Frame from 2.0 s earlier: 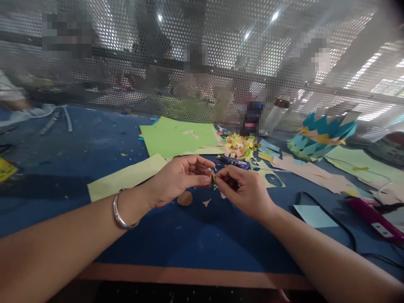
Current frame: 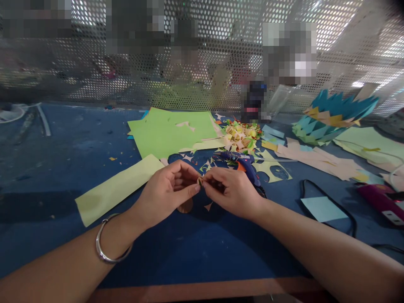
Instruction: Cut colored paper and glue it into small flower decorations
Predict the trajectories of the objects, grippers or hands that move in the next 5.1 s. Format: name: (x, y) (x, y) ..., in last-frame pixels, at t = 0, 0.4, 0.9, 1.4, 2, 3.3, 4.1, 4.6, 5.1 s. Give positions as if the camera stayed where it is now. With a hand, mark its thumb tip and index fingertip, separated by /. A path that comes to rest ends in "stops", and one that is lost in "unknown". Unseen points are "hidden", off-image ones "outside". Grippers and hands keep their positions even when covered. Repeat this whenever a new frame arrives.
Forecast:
left hand: (200, 191)/(197, 179) (203, 187)/(196, 181) (204, 185)/(196, 182) (203, 186)/(199, 181) (201, 190)/(201, 188) (195, 189)/(195, 192) (199, 187)/(196, 189) (195, 193)/(195, 195) (195, 188)/(196, 189)

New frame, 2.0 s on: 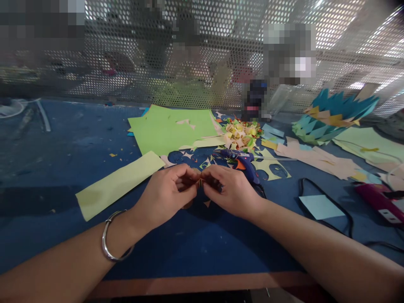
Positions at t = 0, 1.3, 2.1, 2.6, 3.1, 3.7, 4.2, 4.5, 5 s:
small peach and green paper flower: (200, 179) (199, 180) (198, 179) (198, 182) (198, 180) (198, 181) (198, 180) (197, 182) (196, 187)
left hand: (200, 186)/(200, 184) (194, 185)/(194, 188) (198, 183)/(195, 185) (194, 189)/(194, 191) (195, 184)/(195, 185) (197, 183)/(194, 186) (198, 179)/(196, 180) (198, 181)/(194, 184) (197, 185)/(193, 188)
right hand: (207, 183)/(204, 185) (206, 184)/(203, 186) (205, 184)/(204, 187) (206, 186)/(203, 189) (205, 184)/(203, 188) (205, 184)/(203, 188) (204, 184)/(203, 189) (204, 185)/(201, 189) (204, 190)/(194, 186)

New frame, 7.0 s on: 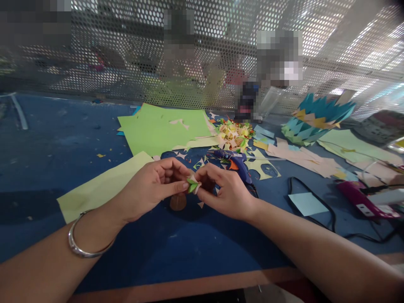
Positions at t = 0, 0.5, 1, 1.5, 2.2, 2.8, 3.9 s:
left hand: (195, 184)/(191, 177) (194, 183)/(188, 179) (187, 178)/(188, 177) (184, 184)/(192, 185) (189, 187)/(191, 183) (189, 183)/(191, 185) (187, 189)/(189, 190)

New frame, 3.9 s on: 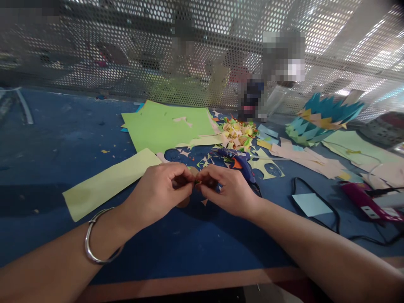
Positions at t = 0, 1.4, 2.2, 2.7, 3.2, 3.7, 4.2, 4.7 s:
small peach and green paper flower: (196, 181) (196, 185) (196, 186) (198, 189) (196, 188) (185, 165) stops
blue hot glue gun: (237, 157) (237, 157) (237, 157) (237, 157) (237, 157) (238, 157) (238, 152) (245, 136)
left hand: (192, 186)/(193, 187) (189, 190)/(189, 191) (190, 190)/(193, 193) (191, 192)/(194, 194) (193, 191)/(192, 195) (188, 166)/(182, 165) stops
right hand: (203, 187)/(199, 186) (203, 188)/(198, 190) (204, 187)/(200, 192) (205, 190)/(200, 192) (204, 188)/(200, 192) (241, 166)/(248, 165) (241, 165)/(248, 162) (253, 145)/(259, 150)

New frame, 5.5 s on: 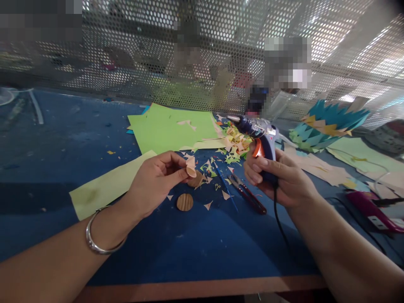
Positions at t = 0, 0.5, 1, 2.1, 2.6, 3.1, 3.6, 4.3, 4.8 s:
small peach and green paper flower: (191, 167) (189, 165) (191, 167) (191, 168) (191, 168) (175, 148) (192, 167) (196, 172) (199, 177)
blue hot glue gun: (259, 131) (247, 149) (238, 160) (238, 161) (237, 158) (232, 156) (226, 166) (220, 166) (220, 166)
left hand: (195, 170)/(189, 169) (192, 169)/(189, 167) (193, 170)/(189, 167) (191, 172)/(188, 169) (193, 171)/(189, 169) (178, 152)/(172, 151) (191, 168)/(188, 167) (197, 173)/(194, 173) (195, 182)/(197, 182)
right hand: (256, 160)/(257, 159) (242, 174)/(250, 181) (234, 180)/(243, 189) (235, 178)/(243, 188) (235, 178)/(244, 186) (231, 168)/(242, 179) (231, 169)/(249, 182) (224, 187)/(222, 189) (223, 180)/(222, 186)

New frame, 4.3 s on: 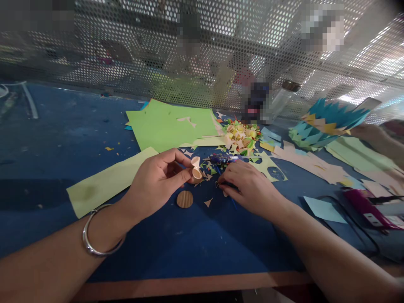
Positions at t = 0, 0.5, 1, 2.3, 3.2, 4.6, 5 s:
small peach and green paper flower: (196, 169) (200, 174) (204, 176) (207, 179) (204, 173) (242, 153) hidden
blue hot glue gun: (224, 160) (224, 160) (224, 160) (224, 160) (224, 160) (224, 160) (230, 167)
tiny green paper curl: (218, 184) (218, 177) (216, 178) (212, 178) hidden hidden hidden
left hand: (197, 170)/(194, 170) (196, 179)/(198, 179) (196, 182)/(201, 182) (206, 183)/(201, 183) (201, 177)/(198, 178) (198, 171)/(193, 176) (191, 162)/(186, 165)
right hand: (223, 185)/(222, 186) (224, 177)/(223, 183) (223, 178)/(222, 185) (217, 185)/(213, 177) (216, 184)/(217, 182) (247, 163)/(240, 160) (236, 171)/(243, 168)

